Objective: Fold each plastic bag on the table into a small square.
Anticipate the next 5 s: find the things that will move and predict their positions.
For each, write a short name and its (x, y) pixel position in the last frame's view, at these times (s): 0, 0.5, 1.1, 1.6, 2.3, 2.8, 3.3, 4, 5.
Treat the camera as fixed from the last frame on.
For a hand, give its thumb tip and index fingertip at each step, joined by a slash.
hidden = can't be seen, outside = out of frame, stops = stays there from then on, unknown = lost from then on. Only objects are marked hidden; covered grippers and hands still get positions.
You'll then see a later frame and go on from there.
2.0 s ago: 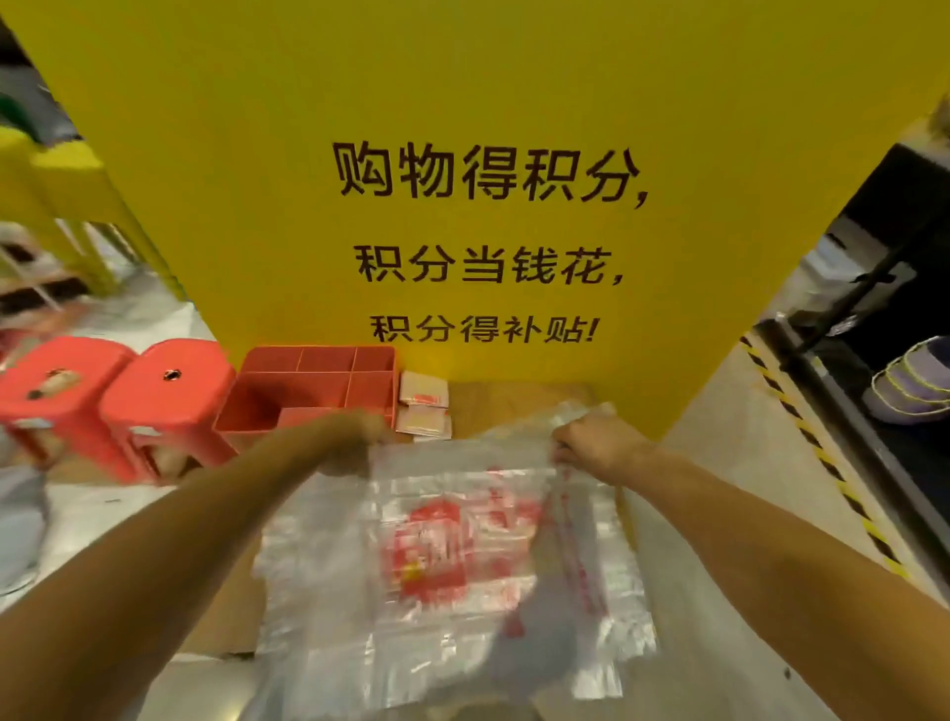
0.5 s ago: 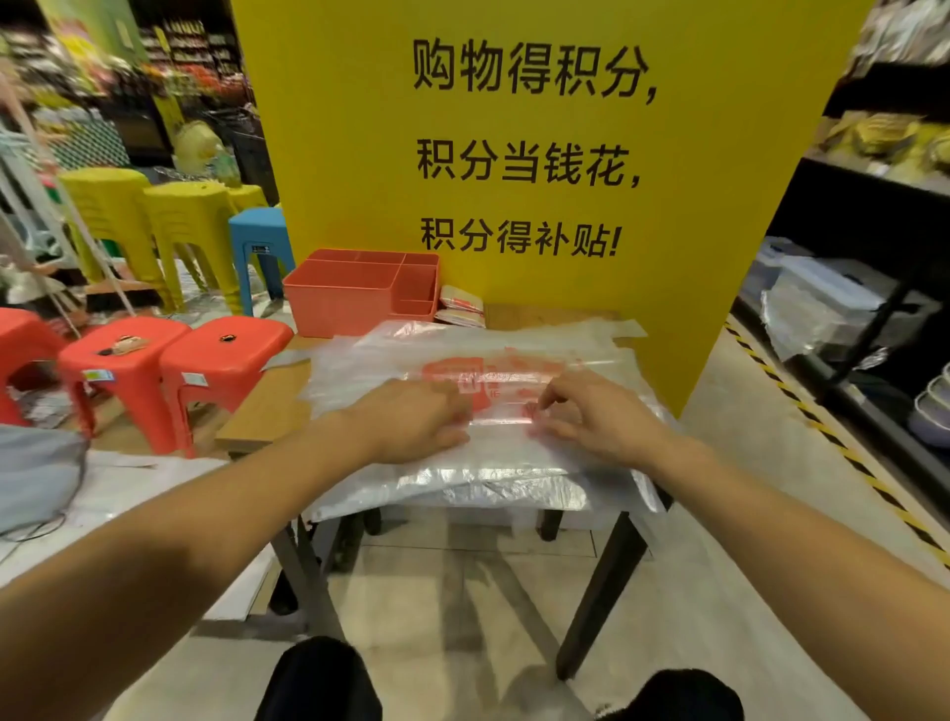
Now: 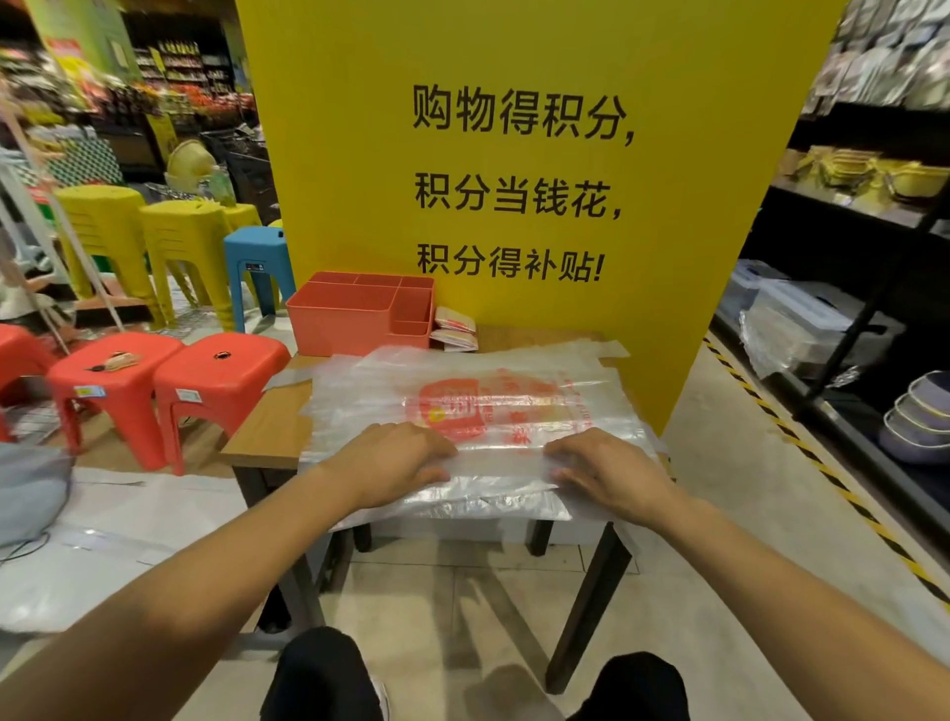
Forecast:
translucent plastic bag with red logo: (487, 424) (482, 417) (467, 410) (465, 412) (482, 407) (477, 397) (475, 399) (484, 394) (482, 397)
left hand: (447, 470)/(452, 454) (407, 434)/(398, 433) (332, 422)/(334, 420) (384, 416)/(370, 409) (435, 419)/(432, 428) (406, 426)/(409, 419) (437, 428)/(447, 411) (426, 446)/(431, 409) (392, 398)/(389, 403)
right hand: (556, 468)/(551, 451) (565, 427)/(579, 430) (580, 417)/(589, 414) (551, 424)/(557, 399) (533, 421)/(536, 422) (547, 404)/(560, 384) (526, 432)/(520, 407) (544, 446)/(542, 413) (566, 395)/(576, 390)

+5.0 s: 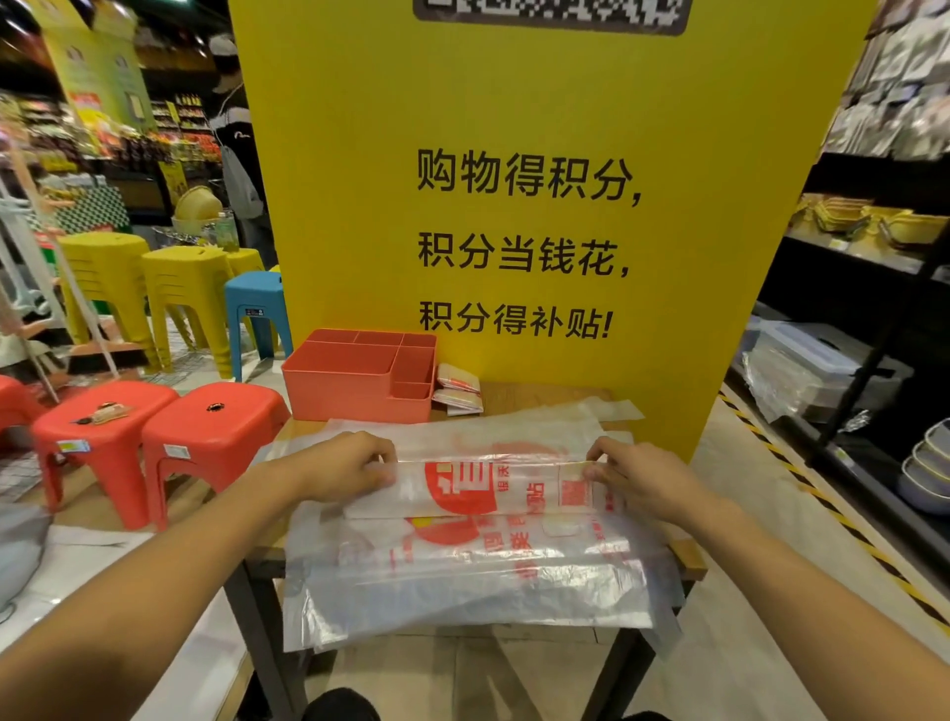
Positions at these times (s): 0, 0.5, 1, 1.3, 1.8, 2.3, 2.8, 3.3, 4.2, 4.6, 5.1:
translucent plastic bag with red logo: (490, 473) (492, 483) (495, 485) (495, 481) (474, 429) (481, 450) (463, 468) (483, 480) (465, 484) (454, 483) (447, 473)
left hand: (391, 476)/(388, 481) (441, 506)/(457, 476) (438, 500)/(435, 493) (413, 486)/(443, 477) (407, 442)/(432, 415) (338, 457)/(355, 439) (382, 456)/(393, 427) (487, 494)/(490, 458) (337, 479)/(331, 441) (283, 481)/(277, 452) (283, 499)/(300, 468)
right hand: (580, 470)/(590, 463) (553, 487)/(547, 474) (556, 494)/(559, 490) (548, 502)/(546, 489) (543, 463)/(528, 430) (563, 478)/(542, 439) (528, 491)/(517, 463) (506, 493)/(506, 460) (586, 496)/(587, 461) (580, 486)/(585, 452) (481, 486)/(486, 480)

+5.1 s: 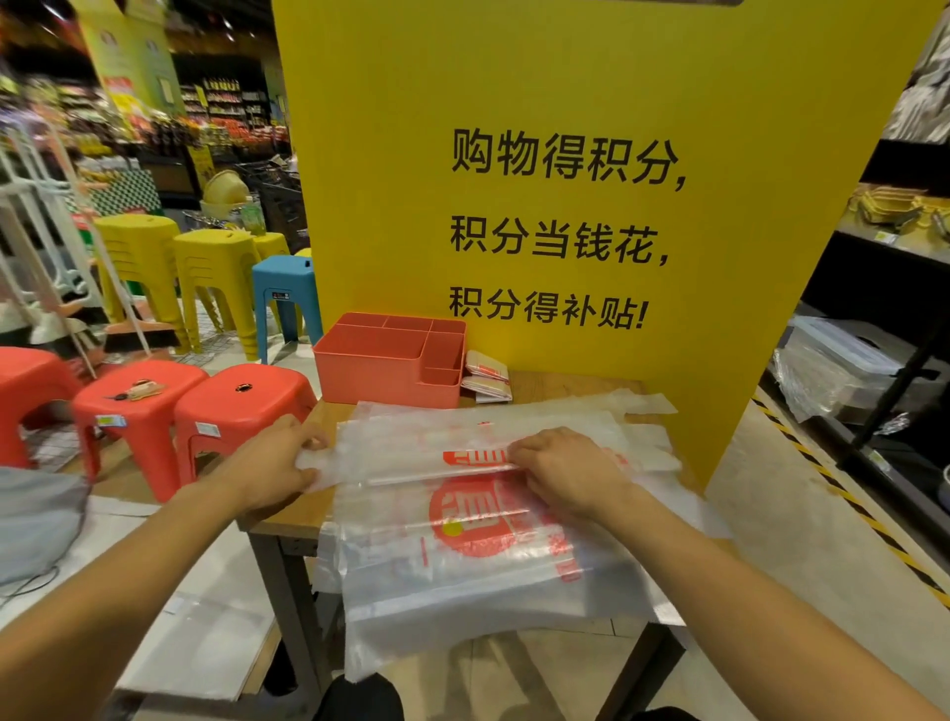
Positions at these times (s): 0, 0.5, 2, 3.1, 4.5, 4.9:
translucent plastic bag with red logo: (478, 459) (486, 439) (515, 436) (585, 457) (607, 462) (620, 457)
left hand: (315, 478)/(332, 449) (440, 493)/(435, 427) (460, 465)/(476, 456) (560, 501)/(566, 445) (565, 511)/(569, 502) (581, 488)/(594, 479)
right hand: (513, 474)/(516, 468) (578, 408)/(556, 400) (537, 452)/(545, 430) (563, 514)/(567, 521) (578, 525)/(586, 497) (598, 509)/(591, 479)

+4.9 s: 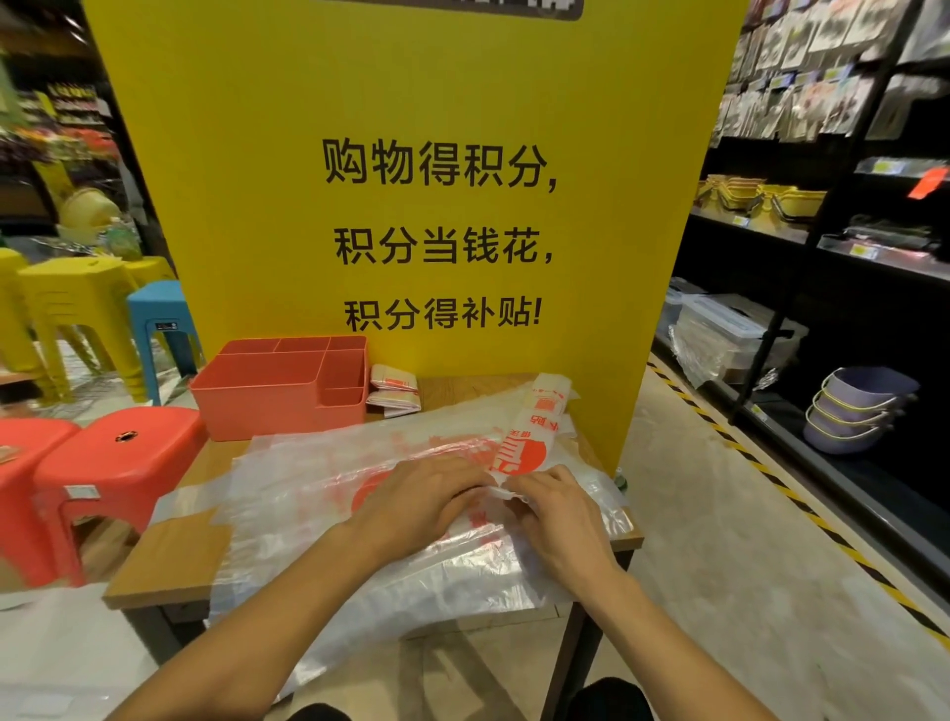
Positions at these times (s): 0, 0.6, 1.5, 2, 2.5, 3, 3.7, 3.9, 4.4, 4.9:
translucent plastic bag with red logo: (520, 453) (504, 462) (448, 477) (447, 474) (452, 472) (454, 478) (448, 465) (445, 469) stops
left hand: (484, 491)/(496, 479) (485, 483)/(491, 484) (442, 502)/(437, 495) (439, 491)/(416, 513) (441, 500)/(436, 478) (446, 528)/(458, 492) (429, 494)/(436, 481) (428, 491)/(424, 484) (432, 489)/(415, 454) (432, 490)/(428, 466)
right hand: (506, 507)/(498, 479) (512, 506)/(511, 488) (466, 510)/(473, 503) (464, 501)/(468, 475) (472, 493)/(470, 477) (461, 498)/(456, 507) (466, 488)/(457, 474) (460, 481)/(457, 466) (452, 479)/(449, 473) (455, 491)/(462, 453)

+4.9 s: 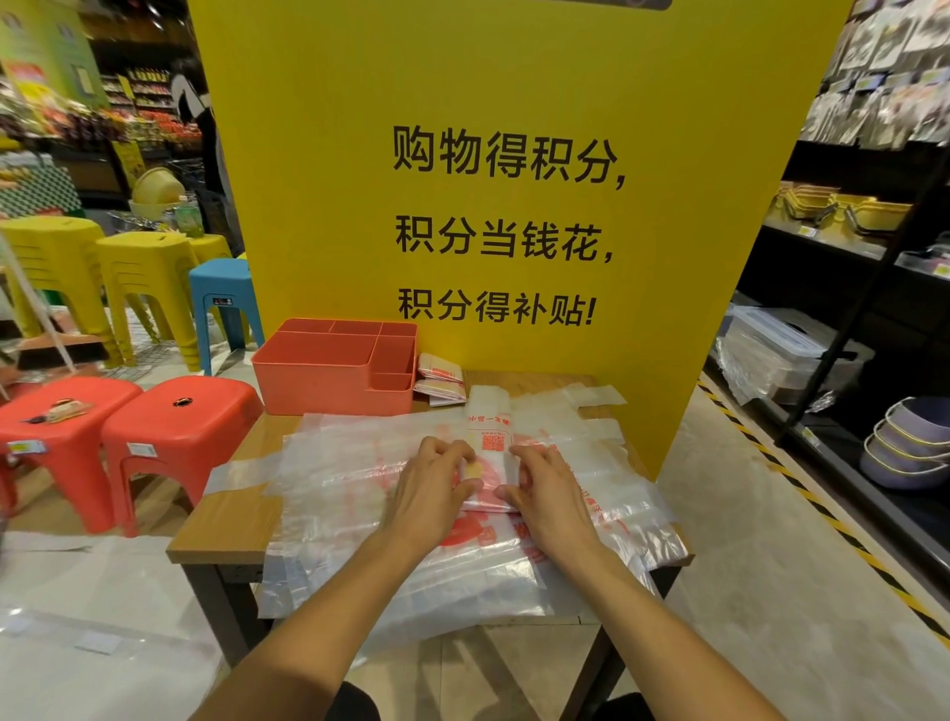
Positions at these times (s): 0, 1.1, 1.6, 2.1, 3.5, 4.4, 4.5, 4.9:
translucent plastic bag with red logo: (490, 467) (490, 465) (489, 462) (483, 465) (478, 447) (476, 455) stops
left hand: (477, 482)/(475, 459) (470, 488)/(481, 469) (472, 481)/(470, 453) (473, 458)/(461, 459) (463, 450)/(455, 436) (459, 457)/(467, 441) stops
right hand: (500, 486)/(509, 449) (494, 512)/(495, 480) (506, 467)/(498, 452) (499, 462)/(499, 464) (494, 452)/(499, 456) (489, 454)/(486, 442) (483, 456)/(481, 451) (483, 459)/(486, 453)

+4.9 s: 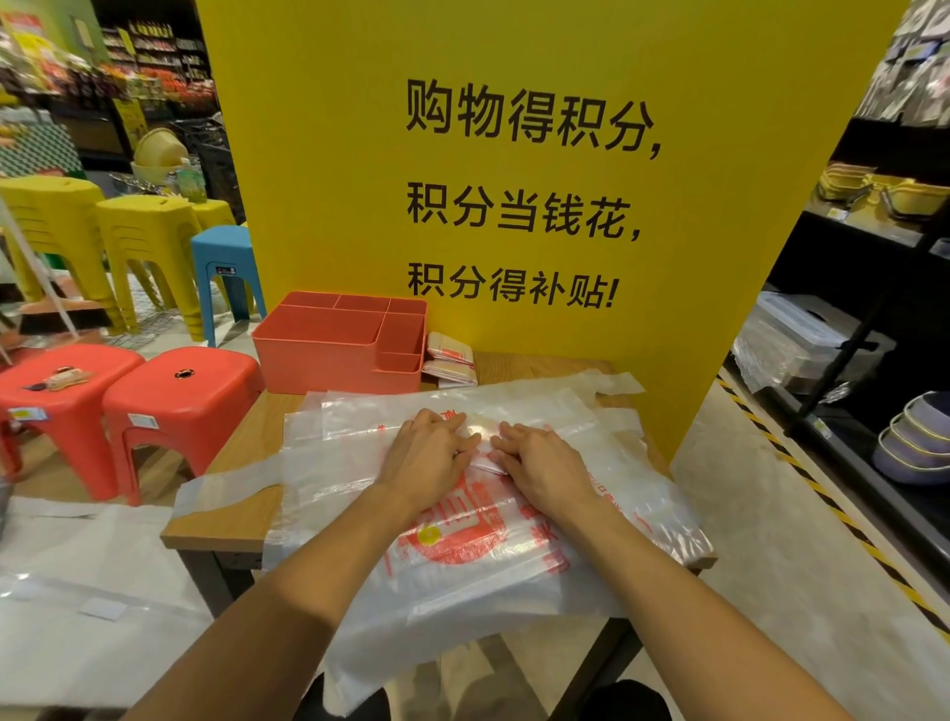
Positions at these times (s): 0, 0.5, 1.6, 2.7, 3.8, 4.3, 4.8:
translucent plastic bag with red logo: (482, 443) (486, 441) (500, 359) stops
translucent plastic bag with red logo and yellow dot: (475, 513) (475, 513) (475, 513) (475, 513) (479, 476) (477, 480) (476, 469)
left hand: (471, 442)/(476, 428) (460, 469)/(458, 455) (464, 448)/(465, 444) (462, 449)/(465, 446) (466, 580)/(471, 511) (450, 599)/(461, 534) (381, 530)/(403, 516)
right hand: (495, 448)/(498, 442) (489, 459)/(502, 409) (510, 358)/(517, 355) (528, 366)/(530, 360) (547, 562)/(542, 511) (552, 584)/(549, 530) (590, 514)/(580, 505)

